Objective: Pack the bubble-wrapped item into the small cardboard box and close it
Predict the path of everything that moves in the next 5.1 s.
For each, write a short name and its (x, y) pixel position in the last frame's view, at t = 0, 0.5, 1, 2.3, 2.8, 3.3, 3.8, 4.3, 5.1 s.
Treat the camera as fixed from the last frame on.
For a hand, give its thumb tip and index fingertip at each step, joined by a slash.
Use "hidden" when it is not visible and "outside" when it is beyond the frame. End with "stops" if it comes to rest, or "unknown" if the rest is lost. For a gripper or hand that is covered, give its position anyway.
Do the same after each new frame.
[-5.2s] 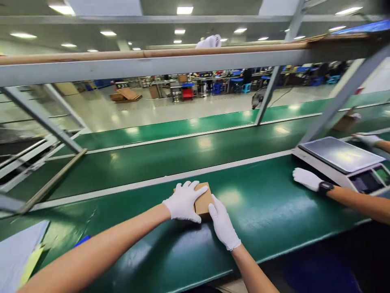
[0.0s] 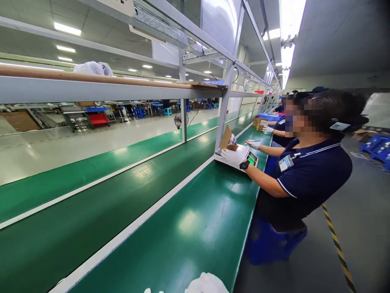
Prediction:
small brown cardboard box: (229, 142) (210, 192) (179, 247) outside outside outside outside outside outside
bubble-wrapped item: (232, 141) (216, 190) (183, 245) outside outside outside outside outside outside

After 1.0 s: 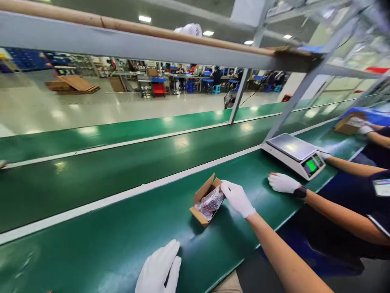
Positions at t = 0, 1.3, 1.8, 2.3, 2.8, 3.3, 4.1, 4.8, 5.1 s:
small brown cardboard box: (207, 203) (167, 232) (164, 231) (165, 231) (166, 230) (168, 220) (174, 214) (171, 216) (168, 217)
bubble-wrapped item: (210, 203) (171, 239) (168, 239) (170, 231) (169, 229) (170, 224) (173, 220) (171, 223) (170, 223)
left hand: (173, 261)/(176, 245) (172, 246)/(176, 241) (166, 254)/(174, 234) (171, 248)/(173, 226) (163, 239)/(165, 235) (158, 236)/(163, 229) (163, 247)/(165, 241) (152, 247)/(157, 241) (156, 247)/(158, 251)
right hand: (222, 184)/(221, 193) (188, 226)/(184, 212) (186, 226)/(182, 212) (186, 226)/(182, 212) (186, 226)/(182, 212) (174, 222)/(170, 220) (163, 224)/(171, 227) (162, 224)/(173, 229) (163, 225)/(172, 221)

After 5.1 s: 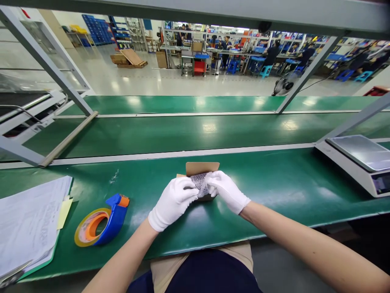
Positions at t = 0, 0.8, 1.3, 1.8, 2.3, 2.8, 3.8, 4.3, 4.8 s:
small brown cardboard box: (201, 180) (203, 174) (203, 171) (201, 172) (199, 174) (198, 174) (197, 176) (201, 184) (199, 180)
bubble-wrapped item: (202, 185) (202, 181) (202, 179) (202, 176) (200, 179) (198, 176) (195, 178) hidden hidden
left hand: (197, 193)/(198, 196) (193, 183)/(203, 168) (200, 182)/(209, 170) (194, 180)/(203, 175) (190, 182)/(202, 180) (187, 190)/(197, 180) (172, 173)/(174, 162) (188, 188)/(195, 180) (193, 189)/(200, 180)
right hand: (205, 179)/(210, 180) (206, 181)/(209, 180) (213, 179)/(208, 172) (211, 180)/(209, 185) (207, 190)/(205, 188) (208, 187)/(205, 182) (201, 174)/(201, 169) (212, 179)/(204, 177) (202, 188)/(199, 178)

